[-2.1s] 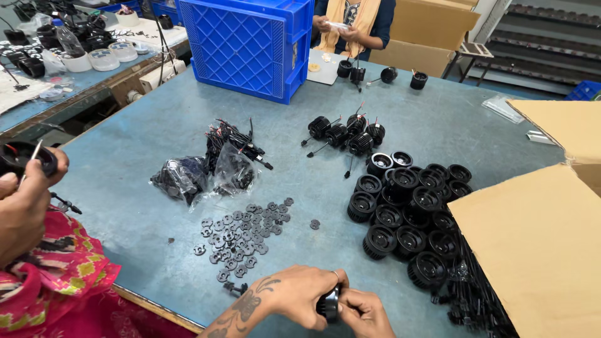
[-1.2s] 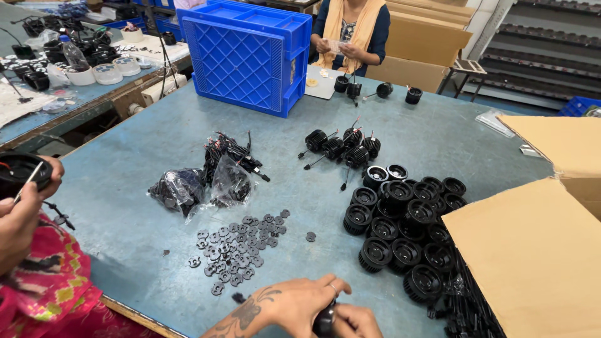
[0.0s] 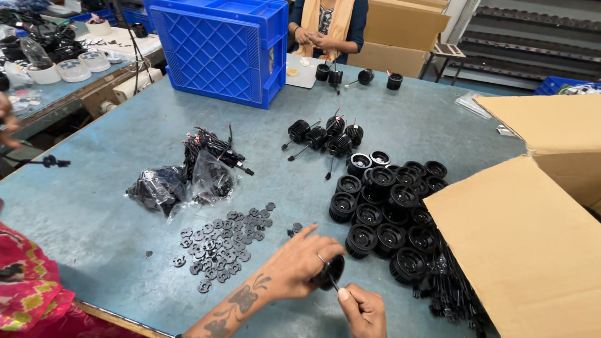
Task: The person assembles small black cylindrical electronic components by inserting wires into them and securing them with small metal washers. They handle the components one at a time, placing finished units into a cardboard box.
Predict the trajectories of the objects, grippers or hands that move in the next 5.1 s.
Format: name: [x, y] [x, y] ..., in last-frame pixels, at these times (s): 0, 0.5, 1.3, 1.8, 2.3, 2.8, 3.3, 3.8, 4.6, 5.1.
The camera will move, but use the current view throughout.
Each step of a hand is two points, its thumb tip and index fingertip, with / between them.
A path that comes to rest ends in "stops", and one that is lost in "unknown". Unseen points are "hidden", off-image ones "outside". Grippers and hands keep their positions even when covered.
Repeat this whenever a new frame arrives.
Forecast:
black finned housing with cable: [329, 271] [297, 191] [320, 130] [329, 130] stops
black finned housing with cable: [300, 131] [300, 131] [303, 121] [290, 125] [273, 141] stops
large open cardboard box: [535, 221] [535, 221] [535, 221] [535, 221] [535, 221] [535, 221] [535, 221] outside outside outside
bunch of black cables with red tips: [453, 282] [453, 282] [453, 282] [453, 282] [453, 282] [453, 282] [453, 282] [453, 282] [453, 282] [458, 255]
left hand: [318, 279]/[343, 250] [311, 201]/[294, 177] [345, 151]/[334, 128] [342, 141]/[328, 122] [360, 149]/[363, 137] [407, 310]/[431, 310] outside [320, 303]/[327, 296] [321, 309]/[325, 306] [325, 308]/[330, 305]
right hand: [343, 292]/[349, 311] [325, 287]/[328, 285] unknown

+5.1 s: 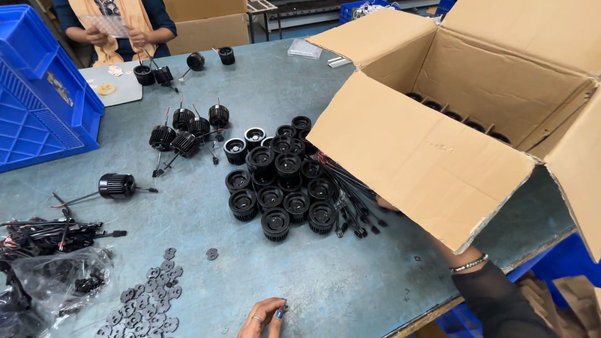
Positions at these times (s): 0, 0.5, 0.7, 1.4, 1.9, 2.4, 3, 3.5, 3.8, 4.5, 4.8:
bunch of black cables with red tips: [355, 192] [355, 190] [352, 188] [361, 189] [356, 190] [318, 269] [341, 251] [372, 201] [370, 204] [363, 220] [363, 220]
single black cable with connector: hidden hidden hidden hidden hidden hidden hidden [366, 255] [366, 255] [363, 227] [306, 225]
left hand: [277, 310]/[281, 304] [280, 311]/[285, 303] [279, 312]/[284, 304] [281, 310]/[285, 302] [282, 310]/[285, 303] [268, 312]/[270, 301] [273, 315]/[275, 306] [273, 316]/[275, 307] [275, 315]/[277, 306] outside/[196, 330] outside
right hand: [383, 201]/[399, 168] [368, 204]/[378, 175] [356, 203]/[359, 177] [402, 186]/[409, 162] [387, 190]/[392, 172] [351, 255]/[339, 242] [376, 250]/[363, 237] [408, 225]/[407, 212] [393, 230]/[397, 207] [354, 238]/[352, 231] [308, 238]/[299, 231]

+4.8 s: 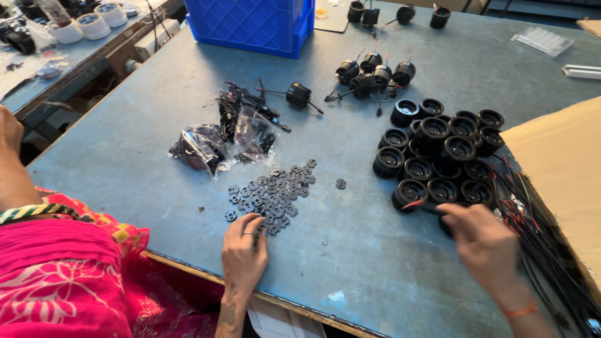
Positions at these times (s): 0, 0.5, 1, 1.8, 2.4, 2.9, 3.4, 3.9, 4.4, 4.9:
single black cable with connector: [446, 210] [415, 236] [405, 244] [417, 248] [414, 243] stops
dark notched washer: hidden [257, 237] [257, 238] [367, 234] [359, 236] [358, 234] [359, 233] [353, 234] stops
left hand: [264, 233]/[262, 220] [259, 246]/[248, 233] [265, 241]/[253, 233] [365, 238]/[369, 222] [357, 238]/[358, 233] [358, 234]/[358, 229] [354, 233]/[357, 227] [348, 235]/[351, 225] stops
right hand: [452, 221]/[446, 209] [365, 239]/[364, 233] [359, 236]/[355, 229] [374, 232]/[374, 237] [367, 239]/[366, 232] [366, 235]/[366, 229] [368, 233]/[369, 229] [363, 233]/[363, 228] stops

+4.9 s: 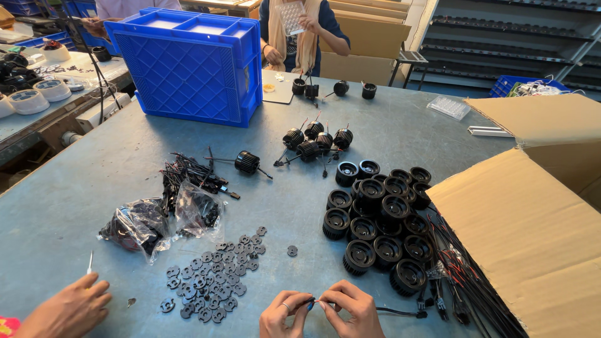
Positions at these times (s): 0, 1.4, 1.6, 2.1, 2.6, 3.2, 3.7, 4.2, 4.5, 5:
single black cable with connector: [373, 307] [369, 308] [367, 311] [368, 308] [367, 307] [367, 298] [352, 307] [366, 303] [345, 304] [348, 309]
dark notched washer: [311, 302] [311, 298] [310, 298] [311, 295] [311, 297] [314, 296] [306, 291] [314, 295] [306, 289] [316, 293]
left hand: [306, 304]/[308, 294] [309, 304]/[305, 290] [309, 304]/[300, 287] [309, 301]/[300, 285] [308, 305]/[308, 292] [309, 304]/[308, 296] [302, 299]/[299, 291] [310, 303]/[309, 297] [303, 298]/[300, 292] [309, 302]/[309, 294]
right hand: [322, 303]/[321, 300] [321, 300]/[321, 295] [319, 297]/[319, 293] [318, 296]/[318, 291] [317, 297]/[318, 292] [318, 296]/[323, 287] [316, 297]/[318, 290] [320, 299]/[318, 291] [317, 297]/[320, 291] [320, 297]/[320, 283]

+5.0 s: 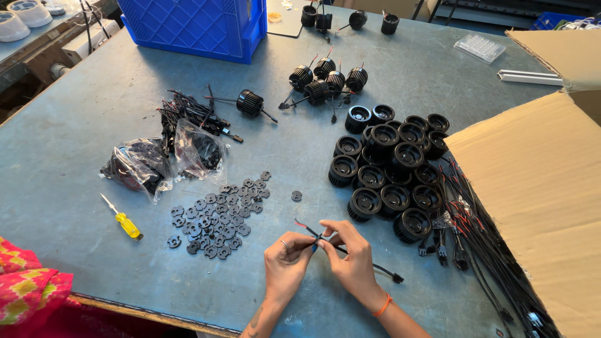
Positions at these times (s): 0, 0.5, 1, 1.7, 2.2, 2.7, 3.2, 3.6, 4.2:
single black cable with connector: [349, 253] [350, 252] [315, 244] [362, 258] [370, 256] [371, 259] [374, 255] stops
dark notched washer: [318, 238] [315, 242] [339, 249] [375, 259] [383, 256] [389, 261] [392, 255] stops
small black retaining washer: hidden hidden hidden hidden [251, 196] [273, 204] [320, 239] stops
left hand: [311, 246]/[311, 239] [306, 238]/[308, 234] [278, 231]/[280, 228] [288, 237]/[290, 231] [256, 204]/[254, 198] [273, 210]/[273, 205] [312, 240]/[317, 233] stops
right hand: [322, 242]/[323, 229] [316, 248]/[319, 237] [324, 253]/[334, 248] [327, 246]/[318, 234] [328, 246]/[326, 241] [333, 241]/[329, 231] [333, 242]/[334, 238] stops

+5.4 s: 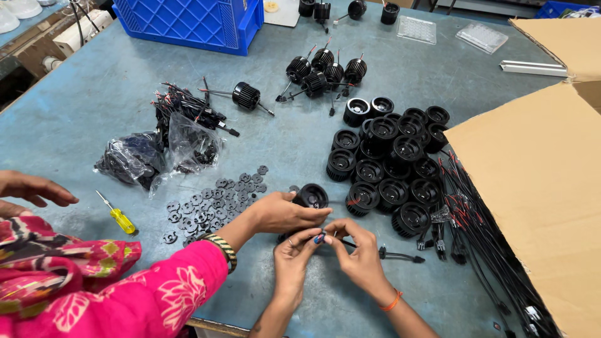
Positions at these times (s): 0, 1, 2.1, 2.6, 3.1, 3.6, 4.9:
single black cable with connector: [374, 252] [366, 241] [324, 240] [344, 256] [355, 247] stops
dark notched washer: [382, 253] [381, 239] [348, 243] [367, 257] [377, 245] stops
small black retaining washer: [323, 234] [321, 239] [342, 242] [355, 256] [362, 247] stops
black finned housing with cable: [312, 198] [312, 198] [312, 198] [312, 198] [312, 198] [295, 140] [279, 110]
left hand: [317, 241]/[318, 230] [313, 241]/[316, 233] [262, 232]/[265, 231] [289, 254]/[289, 250] [294, 234]/[281, 213] [297, 145]/[283, 121] [279, 171]/[278, 163]
right hand: [327, 237]/[329, 228] [329, 240]/[329, 236] [326, 248]/[328, 237] [354, 241]/[356, 230] [415, 223]/[417, 218] [417, 223]/[418, 217] [439, 224]/[439, 213]

